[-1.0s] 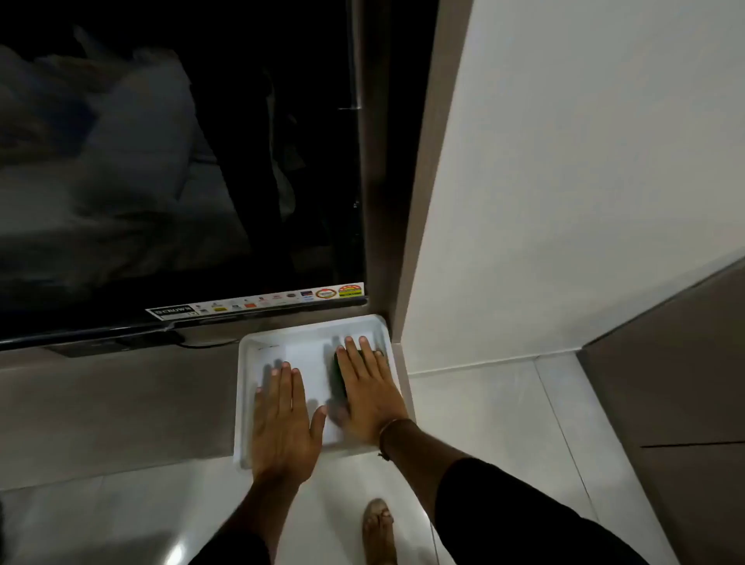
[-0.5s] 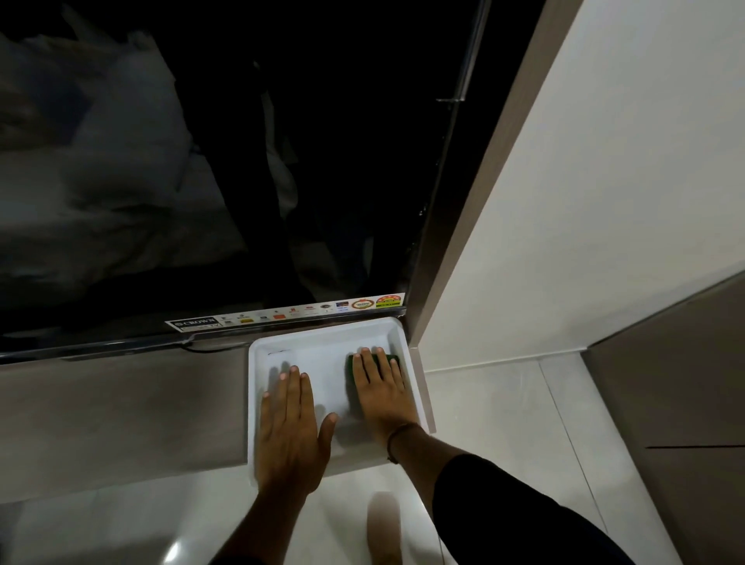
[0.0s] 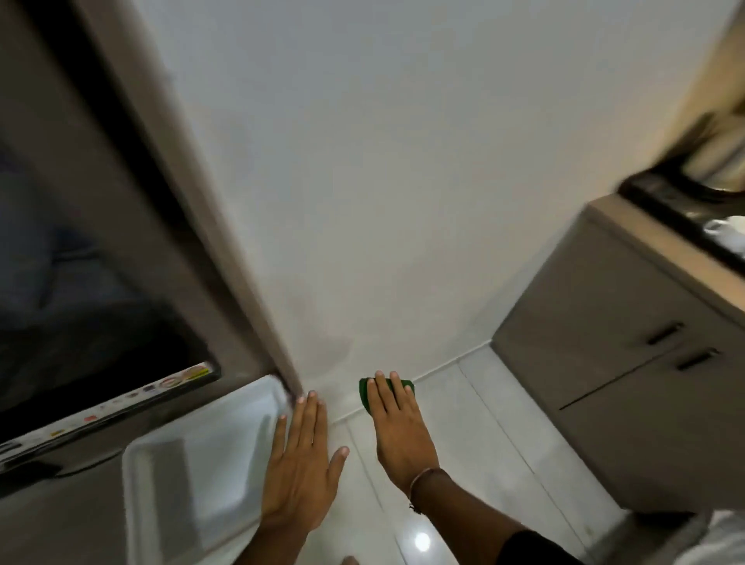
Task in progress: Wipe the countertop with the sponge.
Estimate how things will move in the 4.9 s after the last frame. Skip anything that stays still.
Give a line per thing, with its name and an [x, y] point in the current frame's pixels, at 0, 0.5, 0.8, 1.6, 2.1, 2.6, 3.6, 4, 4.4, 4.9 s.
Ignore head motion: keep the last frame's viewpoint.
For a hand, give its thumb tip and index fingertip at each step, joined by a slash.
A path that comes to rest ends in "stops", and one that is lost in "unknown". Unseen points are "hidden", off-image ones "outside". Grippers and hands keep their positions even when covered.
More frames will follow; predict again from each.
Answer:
green sponge: [383, 394] [697, 370] outside outside outside outside outside outside outside outside
left hand: [348, 447]/[321, 408] [654, 394]/[619, 349] outside outside outside outside outside stops
right hand: [394, 423]/[378, 374] [715, 402]/[717, 347] outside outside outside outside outside outside outside outside

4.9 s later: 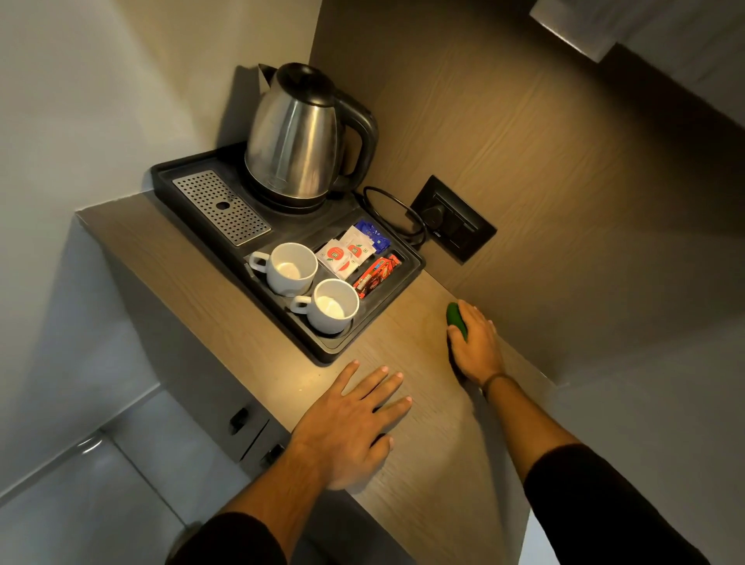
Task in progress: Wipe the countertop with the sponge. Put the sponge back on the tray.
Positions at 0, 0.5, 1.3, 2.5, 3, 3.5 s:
green sponge: [462, 323] [448, 318] [464, 469] outside hidden hidden
left hand: [396, 433]/[412, 391] [397, 435]/[412, 390] [396, 437]/[412, 392] outside unknown
right hand: [447, 326]/[455, 300] [435, 323]/[447, 297] [451, 476]/[461, 426] outside unknown

